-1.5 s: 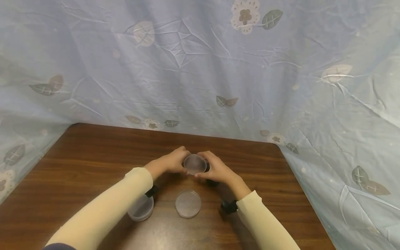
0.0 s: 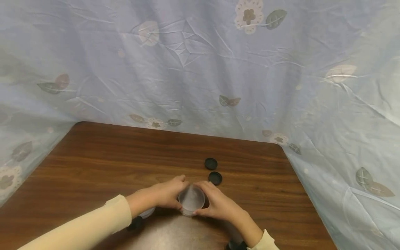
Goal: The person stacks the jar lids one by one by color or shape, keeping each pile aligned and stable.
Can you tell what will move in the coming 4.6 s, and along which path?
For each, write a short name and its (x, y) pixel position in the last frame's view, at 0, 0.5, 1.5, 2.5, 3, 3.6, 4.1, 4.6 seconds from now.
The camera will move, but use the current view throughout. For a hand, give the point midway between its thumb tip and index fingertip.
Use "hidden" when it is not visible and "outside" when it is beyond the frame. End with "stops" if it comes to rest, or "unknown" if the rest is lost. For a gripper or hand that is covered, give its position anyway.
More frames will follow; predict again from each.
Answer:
left hand: (186, 197) (186, 199) (186, 200) (185, 199) (185, 200) (195, 178) (202, 171) (209, 176)
right hand: (192, 198) (191, 200) (190, 201) (191, 200) (192, 199) (207, 184) (216, 176) (216, 177)

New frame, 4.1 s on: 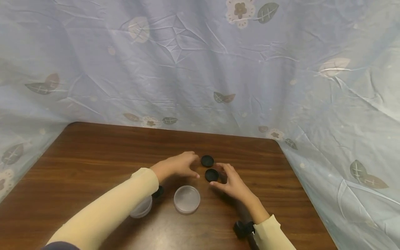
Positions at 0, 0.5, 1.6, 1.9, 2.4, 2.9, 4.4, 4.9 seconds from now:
small black jar lid: (212, 175) (212, 175) (212, 176) (217, 182) (223, 195) (226, 201) stops
left hand: (198, 168) (205, 173) (211, 177) (215, 183) (221, 196) (223, 202) (221, 202) (215, 172)
right hand: (212, 173) (212, 175) (211, 177) (216, 183) (222, 196) (224, 201) (224, 203) (225, 184)

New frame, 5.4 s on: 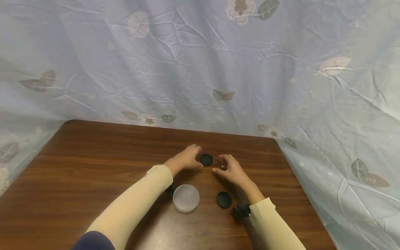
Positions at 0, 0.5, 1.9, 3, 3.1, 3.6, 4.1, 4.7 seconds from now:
small black jar lid: (206, 160) (206, 159) (210, 163) (227, 192) (227, 193) (226, 198) stops
left hand: (202, 157) (202, 159) (209, 164) (224, 194) (225, 195) (223, 199) stops
right hand: (215, 163) (208, 161) (210, 164) (226, 195) (226, 197) (224, 200) stops

